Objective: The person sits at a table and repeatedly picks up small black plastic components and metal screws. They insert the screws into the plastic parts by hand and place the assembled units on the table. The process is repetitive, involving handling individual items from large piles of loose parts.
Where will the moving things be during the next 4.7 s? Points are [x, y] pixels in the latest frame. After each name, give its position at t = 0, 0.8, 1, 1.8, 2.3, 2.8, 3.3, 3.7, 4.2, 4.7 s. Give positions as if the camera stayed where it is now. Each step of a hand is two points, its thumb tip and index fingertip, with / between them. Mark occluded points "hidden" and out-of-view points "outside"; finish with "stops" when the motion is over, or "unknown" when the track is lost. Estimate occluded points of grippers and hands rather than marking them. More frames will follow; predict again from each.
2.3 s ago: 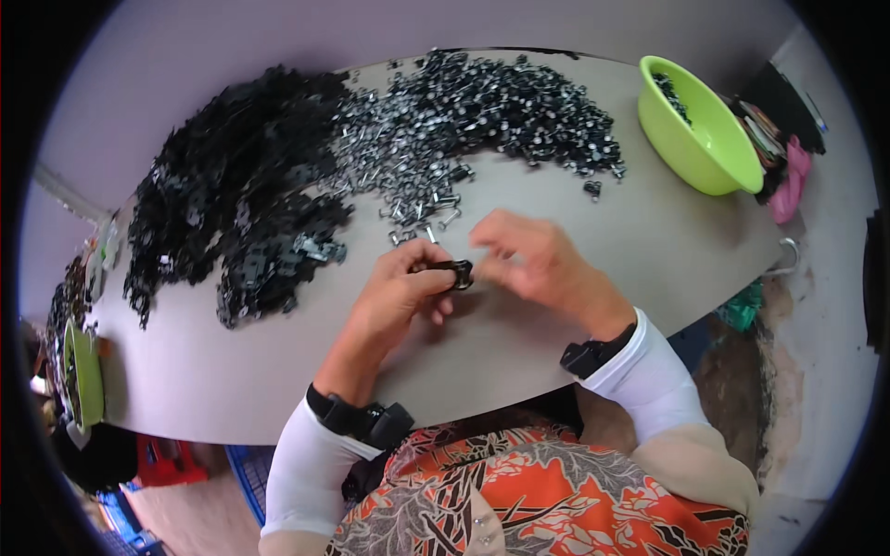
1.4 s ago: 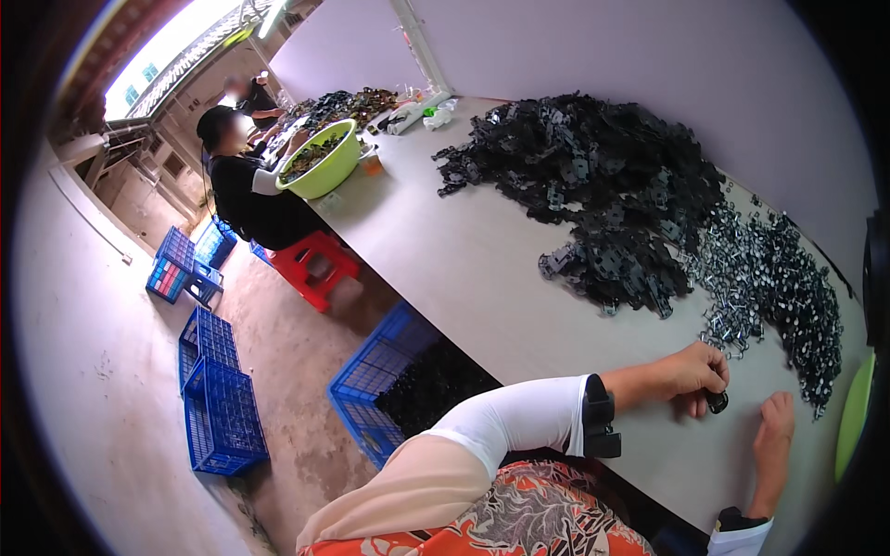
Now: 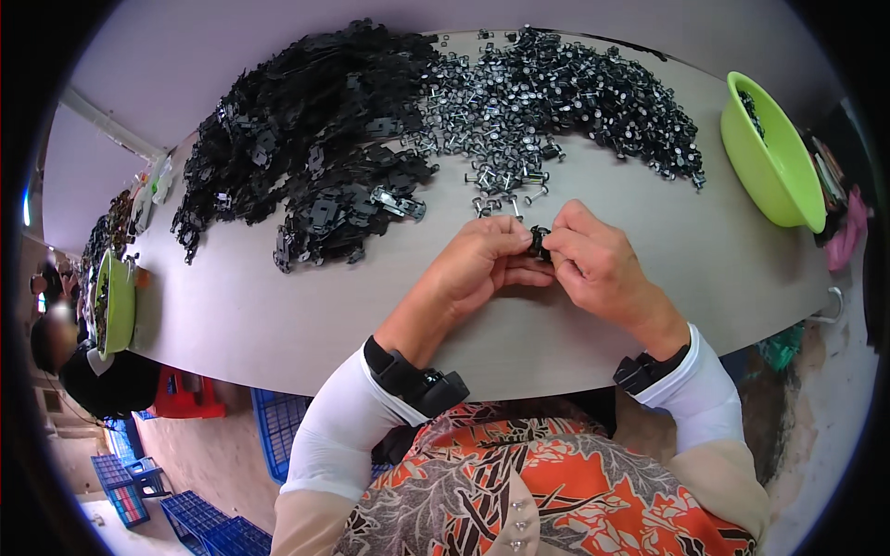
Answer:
black plastic plate: [537, 243] [453, 293] [358, 402] hidden hidden hidden hidden hidden hidden hidden
black plastic plate: hidden hidden hidden [404, 196] [448, 184] [452, 183] [423, 188] [503, 239] [516, 260] [520, 257]
double-headed metal pin: hidden hidden hidden hidden hidden hidden hidden [514, 236] [525, 246] [535, 256]
left hand: [525, 233]/[528, 241] [453, 296]/[435, 289] [364, 403]/[354, 393] [388, 209]/[396, 185] [445, 180]/[446, 169] [456, 189]/[465, 172] [410, 167]/[427, 166] [499, 220]/[497, 227] [513, 238]/[511, 247] [514, 228]/[526, 243]
right hand: [564, 254]/[556, 249] [556, 225]/[543, 204] [585, 172]/[573, 151] [601, 186]/[593, 171] [516, 240]/[503, 232] [534, 236]/[521, 222] [468, 251]/[466, 238] [522, 250]/[517, 208] [523, 268]/[511, 229] [606, 187]/[593, 182]

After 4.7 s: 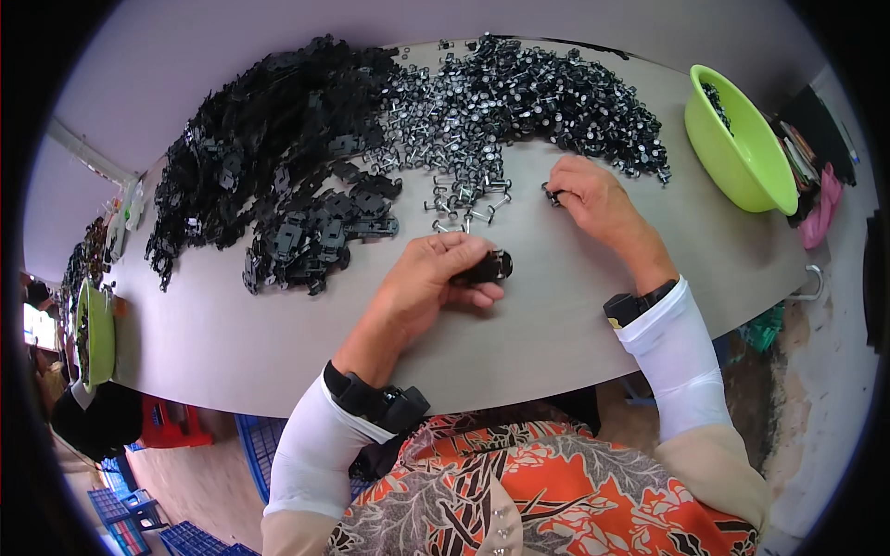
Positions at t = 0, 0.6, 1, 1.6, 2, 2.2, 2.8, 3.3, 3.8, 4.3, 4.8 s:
black plastic plate: [485, 267] [484, 258] [487, 270] [415, 340] [375, 379] hidden hidden hidden hidden hidden hidden
black plastic plate: hidden hidden hidden hidden hidden hidden hidden [367, 187] [431, 227] [467, 248] [481, 256]
double-headed metal pin: hidden hidden hidden hidden hidden hidden hidden hidden [524, 243] [541, 234] [536, 241]
small black clip with metal pin: [552, 195] [496, 253] [495, 268] [431, 340] [396, 379] hidden hidden hidden hidden hidden hidden
left hand: [477, 238]/[490, 252] [468, 234]/[492, 243] [479, 245]/[491, 262] [485, 263]/[485, 265] [371, 381]/[358, 374] [300, 450]/[289, 448] [376, 202]/[361, 192] [366, 198]/[359, 169] [429, 222]/[434, 180] [472, 254]/[477, 214] [481, 251]/[482, 254]
right hand: [568, 189]/[556, 186] [512, 254]/[503, 250] [514, 273]/[510, 273] [499, 279]/[479, 268] [505, 237]/[498, 229] [476, 253]/[456, 239] [468, 239]/[458, 231] [518, 223]/[517, 226] [531, 250]/[521, 232] [545, 238]/[537, 223] [538, 258]/[530, 234]

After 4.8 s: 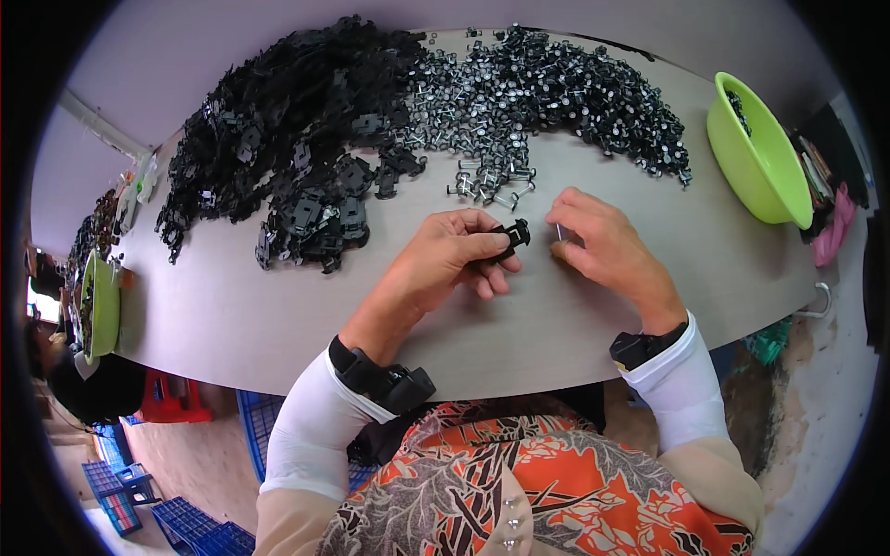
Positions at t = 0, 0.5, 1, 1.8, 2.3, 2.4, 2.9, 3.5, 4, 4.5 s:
black plastic plate: [503, 242] [508, 265] [521, 282] [526, 273] [512, 259] [509, 258] [515, 250] [512, 261] [397, 371] hidden
double-headed metal pin: [559, 232] [531, 262] [532, 267] [532, 274] [533, 255] hidden hidden hidden hidden hidden
small black clip with metal pin: hidden hidden hidden [647, 169] [556, 223] [527, 250] [523, 250] [517, 261] [419, 376] hidden
left hand: [504, 237]/[504, 240] [509, 253]/[515, 256] [521, 274]/[520, 278] [521, 266]/[525, 268] [505, 226]/[525, 252] [499, 219]/[525, 246] [506, 243]/[506, 252] [506, 243]/[507, 260] [396, 380]/[378, 372] [343, 329]/[328, 321]
right hand: [560, 248]/[553, 224] [531, 277]/[516, 240] [545, 262]/[546, 237] [642, 172]/[648, 164] [569, 239]/[573, 228] [545, 252]/[545, 248] [536, 249]/[541, 249] [537, 265]/[534, 260] [536, 220]/[534, 204] [520, 194]/[522, 183]

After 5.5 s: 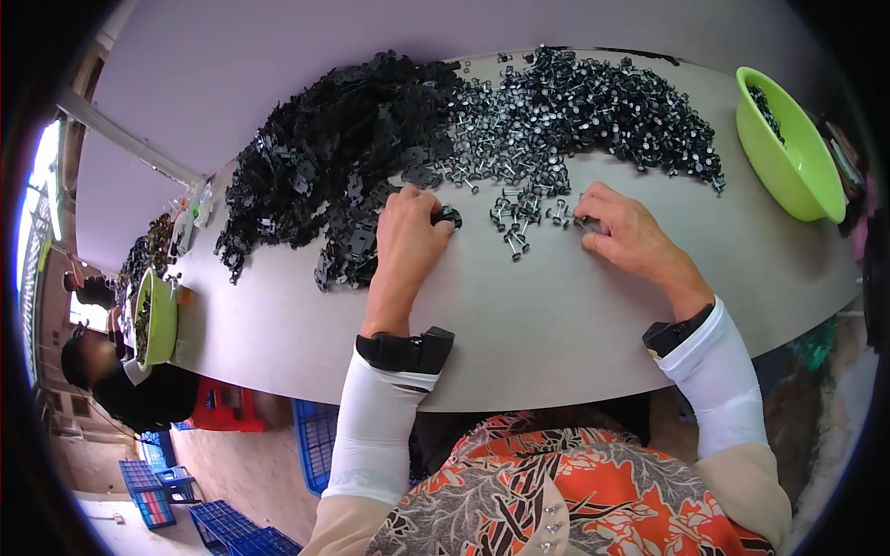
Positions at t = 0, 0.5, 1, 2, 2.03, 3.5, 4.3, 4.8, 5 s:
black plastic plate: [445, 217] [491, 204] [548, 263] [554, 274] [557, 271] [562, 291] [559, 270] [559, 278] hidden
double-headed metal pin: [584, 222] [583, 223] [587, 220] [564, 273] [565, 271] [575, 291] hidden hidden hidden
small black clip with metal pin: hidden hidden hidden hidden hidden [627, 243] [569, 268] [562, 277] hidden
left hand: [438, 224]/[433, 199] [494, 215]/[489, 211] [550, 258]/[550, 254] [547, 251]/[553, 260] [548, 251]/[554, 262] [560, 266]/[570, 272] [543, 244]/[564, 254] [551, 259]/[550, 276] [557, 285]/[540, 289]
right hand: [593, 242]/[583, 216] [589, 237]/[580, 215] [597, 239]/[579, 213] [574, 285]/[573, 267] [573, 286]/[572, 268] [634, 233]/[638, 239] [585, 264]/[575, 259] [578, 280]/[569, 279] [566, 298]/[551, 287]

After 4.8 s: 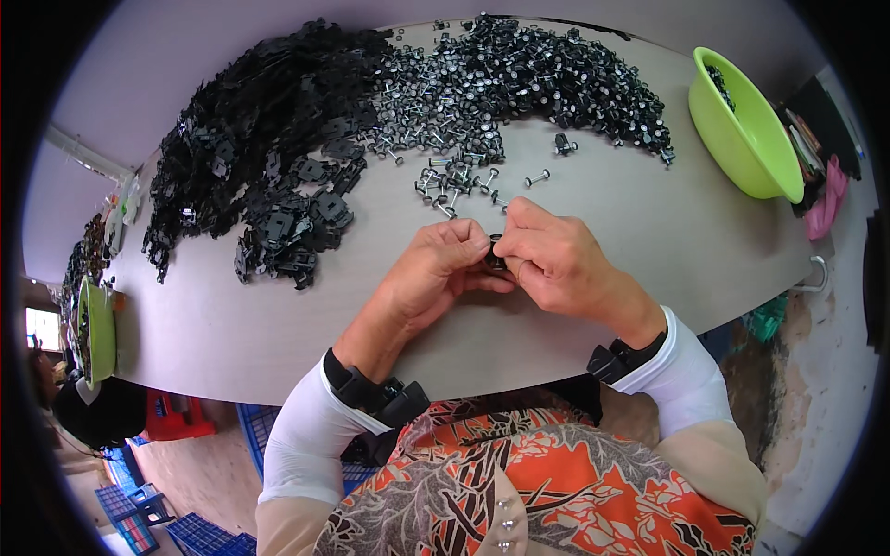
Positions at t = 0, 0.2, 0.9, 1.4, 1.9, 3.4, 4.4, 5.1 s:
black plastic plate: hidden hidden hidden [355, 202] [390, 211] [490, 257] [494, 256] [485, 243]
double-headed metal pin: hidden hidden hidden [533, 217] [536, 217] [500, 255] [509, 255] hidden
small black clip with metal pin: [565, 145] [565, 145] [565, 145] [565, 145] [565, 145] [565, 145] [583, 149] [493, 238]
left hand: [485, 233]/[485, 252] [493, 261]/[474, 265] [290, 424]/[280, 427] [352, 217]/[350, 184] [384, 225]/[374, 214] [481, 231]/[483, 241] [485, 226]/[499, 241] [465, 215]/[497, 223]
right hand: [516, 255]/[507, 254] [504, 274]/[487, 263] [529, 208]/[515, 200] [541, 230]/[535, 204] [544, 234]/[535, 211] [505, 268]/[488, 239] [580, 164]/[576, 152] [513, 237]/[508, 236]

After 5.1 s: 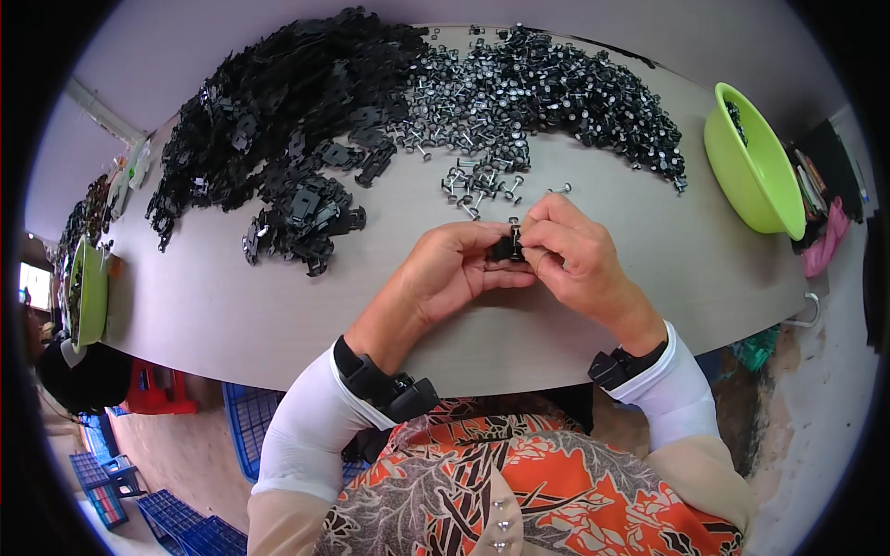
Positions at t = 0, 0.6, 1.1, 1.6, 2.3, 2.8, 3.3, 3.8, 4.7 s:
black plastic plate: [505, 247] [512, 252] [437, 332] hidden hidden hidden hidden hidden hidden
black plastic plate: hidden hidden hidden hidden [383, 184] [496, 220] [501, 239] [499, 252] [505, 246]
double-headed metal pin: [560, 189] [560, 189] [560, 189] [567, 193] [568, 192] [530, 219] [515, 235] [516, 239] [519, 244]
small black clip with metal pin: [517, 243] [517, 252] [459, 336] hidden hidden hidden hidden hidden hidden
left hand: [489, 218]/[519, 230] [500, 229]/[503, 247] [441, 333]/[421, 325] [285, 383]/[275, 377] [399, 201]/[379, 195] [496, 219]/[494, 213] [491, 215]/[498, 230] [495, 221]/[498, 239] [503, 225]/[499, 240]
right hand: [534, 245]/[531, 243] [534, 257]/[532, 258] [522, 265]/[507, 250] [553, 196]/[558, 184] [565, 200]/[565, 186] [530, 236]/[531, 202] [518, 252]/[516, 220] [506, 269]/[514, 246] [584, 206]/[581, 173]

